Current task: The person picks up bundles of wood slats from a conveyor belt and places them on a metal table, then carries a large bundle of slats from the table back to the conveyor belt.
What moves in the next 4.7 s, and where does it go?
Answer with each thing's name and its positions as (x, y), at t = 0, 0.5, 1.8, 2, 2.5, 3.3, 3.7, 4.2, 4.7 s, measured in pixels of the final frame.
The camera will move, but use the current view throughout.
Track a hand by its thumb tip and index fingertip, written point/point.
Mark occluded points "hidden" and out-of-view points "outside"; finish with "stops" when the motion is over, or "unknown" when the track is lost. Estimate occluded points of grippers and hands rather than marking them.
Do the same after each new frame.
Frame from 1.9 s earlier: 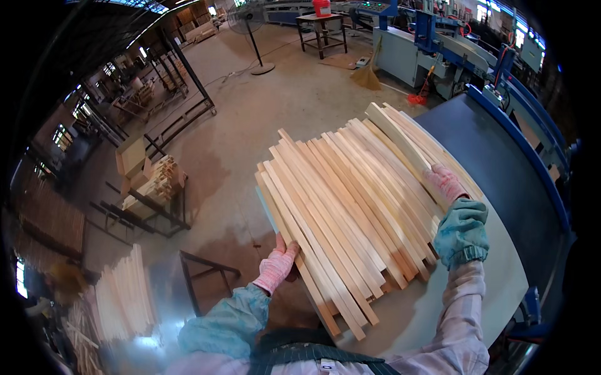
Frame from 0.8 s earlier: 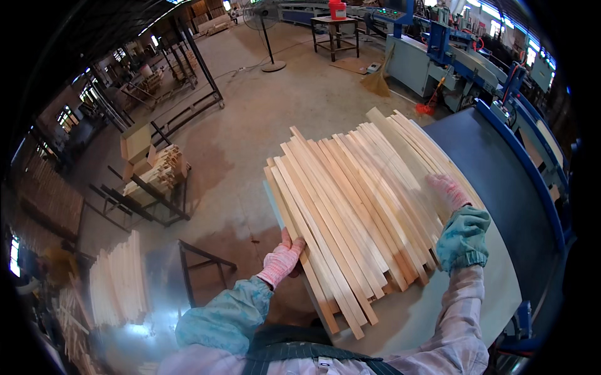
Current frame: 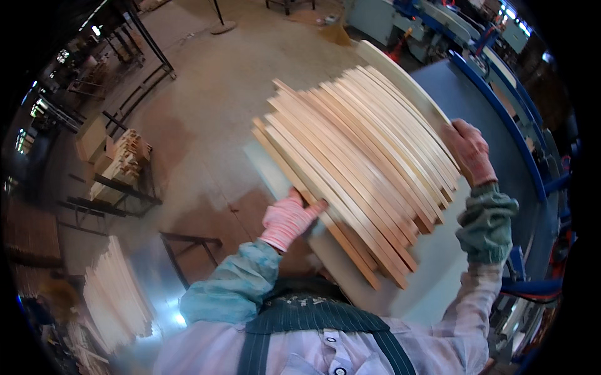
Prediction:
wide batch of pale wood slats: (357, 161) (383, 157) (383, 157) (383, 157) (388, 159) (447, 101) stops
single yellowish wood slat: (424, 101) (533, 278) hidden hidden hidden hidden hidden hidden hidden
left hand: (323, 203)/(291, 186) (251, 147)/(255, 136) (322, 63)/(334, 62) (351, 66)/(370, 58) (367, 84)/(398, 91) (422, 58)/(441, 63) (436, 53)/(449, 55) (439, 81)/(454, 87) (437, 77)/(451, 94)
right hand: (449, 128)/(450, 130) (543, 270)/(536, 270) (331, 267)/(330, 281) (325, 260)/(325, 278) (311, 245)/(314, 271) (439, 127)/(441, 143) (443, 123)/(445, 139) (439, 102)/(452, 113) (437, 96)/(446, 124)

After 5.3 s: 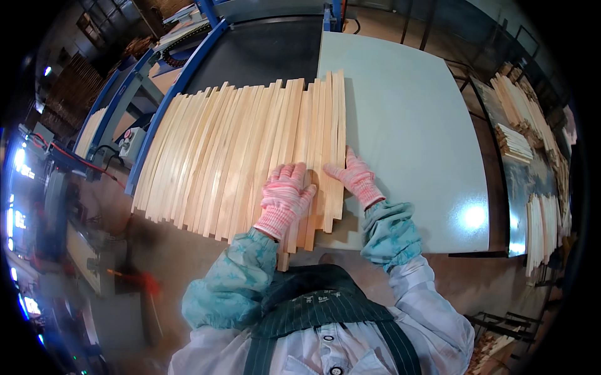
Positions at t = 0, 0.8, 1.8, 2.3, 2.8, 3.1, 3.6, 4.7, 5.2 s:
wide batch of pale wood slats: (246, 159) (241, 169) (188, 170) (201, 164) (218, 63) stops
small bunch of wood slats: hidden (333, 144) (358, 164) (356, 157) (356, 157) (356, 157) (356, 157) (349, 186) (336, 207)
left hand: (309, 187)/(297, 163) (302, 248)/(309, 214) (199, 207)/(188, 186) (171, 180)/(163, 167) (139, 149)/(127, 138) (137, 150)/(130, 143) (187, 145)/(175, 123) (346, 245)/(326, 210) (318, 288)/(297, 256)
right hand: (326, 168)/(347, 145) (310, 152)/(339, 123) (343, 163)/(366, 140) (295, 198)/(319, 173) (353, 196)/(385, 177) (343, 204)/(377, 179) (339, 203)/(374, 178) (363, 217)/(374, 197) (370, 254)/(386, 232)

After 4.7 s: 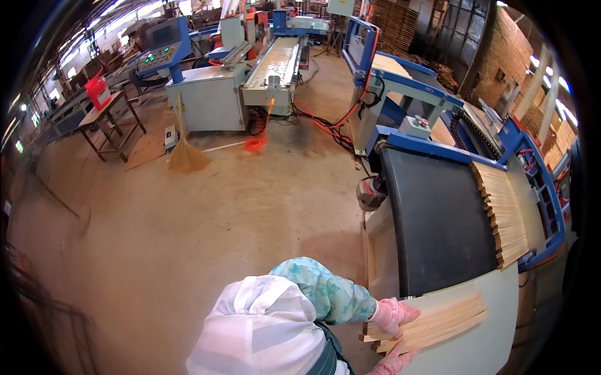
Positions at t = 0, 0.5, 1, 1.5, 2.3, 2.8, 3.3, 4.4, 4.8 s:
single tan wood slat: hidden hidden hidden hidden (426, 317) (426, 317) (429, 317) outside hidden
left hand: (395, 335)/(415, 312) (363, 325)/(382, 302) outside outside (354, 337)/(350, 324) (362, 311)/(360, 312) (391, 338)/(395, 337) outside unknown
right hand: (404, 341)/(416, 345) (384, 356)/(397, 362) (292, 374)/(298, 374) outside outside outside (440, 327)/(435, 319) unknown

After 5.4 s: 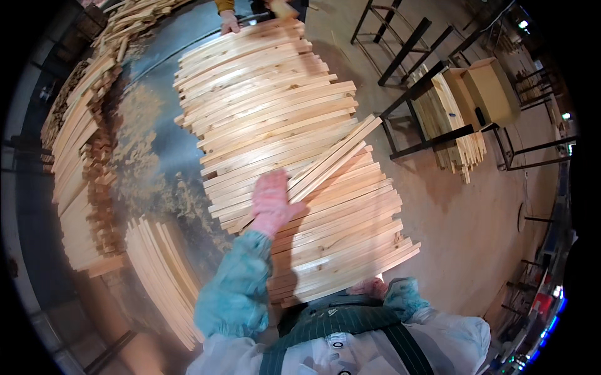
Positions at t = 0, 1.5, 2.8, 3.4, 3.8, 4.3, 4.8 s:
bundle of knotty pinkish slats: (333, 230) (320, 238) (342, 245) (307, 146) (292, 115) (272, 123) (294, 121)
left hand: (298, 206)/(278, 172) (224, 194)/(203, 186) (298, 208)/(281, 204) (251, 93)/(224, 94) (265, 56)/(250, 61) (180, 85)/(178, 90) (232, 76)/(238, 59)
right hand: (359, 280)/(356, 280) (349, 282)/(349, 278) (350, 286)/(355, 275) (317, 222)/(320, 210) (275, 183)/(276, 183) (283, 193)/(282, 189) (290, 192)/(286, 194)

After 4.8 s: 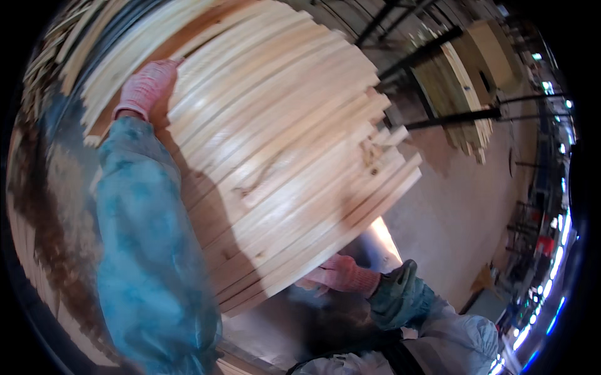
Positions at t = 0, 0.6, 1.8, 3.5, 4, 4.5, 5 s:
bundle of knotty pinkish slats: (282, 159) (271, 199) (250, 249) stops
large bundle of pale wood slats: (73, 311) (73, 311) (73, 311) (73, 311) (73, 311) (61, 256) (62, 254)
left hand: (163, 98)/(166, 68) (198, 107)/(200, 109) outside (104, 354)/(106, 351) (49, 301)/(51, 294) (30, 246)/(39, 237) (32, 242)/(38, 239)
right hand: (303, 271)/(296, 270) (302, 286)/(293, 288) outside (92, 347)/(91, 337) (65, 298)/(67, 289) (74, 296)/(75, 291) (82, 292)/(89, 286)

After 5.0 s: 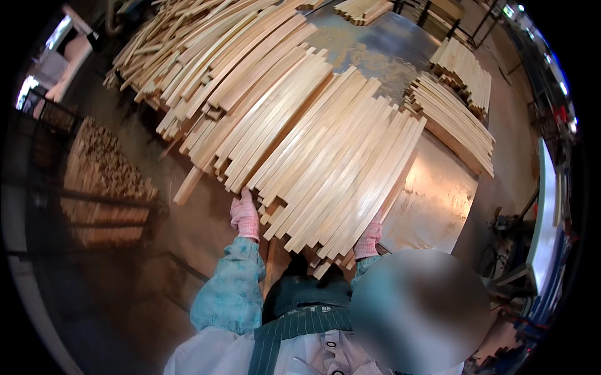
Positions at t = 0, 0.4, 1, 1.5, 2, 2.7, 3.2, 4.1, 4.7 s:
large bundle of pale wood slats: (338, 169) (361, 169) (374, 170) (393, 201) (505, 263) (539, 259) (545, 230) (553, 183) (560, 167)
left hand: (245, 186)/(236, 199) (273, 227)/(266, 227) (311, 142)/(313, 134) (328, 159)/(337, 156) (471, 228)/(474, 229) (537, 222)/(534, 226) (544, 195)/(541, 200) (544, 172)/(539, 170) (545, 141)/(541, 144)
right hand: (371, 211)/(374, 201) (407, 205)/(395, 196) (411, 197)/(398, 192) (423, 230)/(414, 219) (499, 306)/(506, 289) (537, 288)/(535, 277) (547, 253)/(543, 246) (560, 210)/(556, 216) (565, 219)/(563, 221)

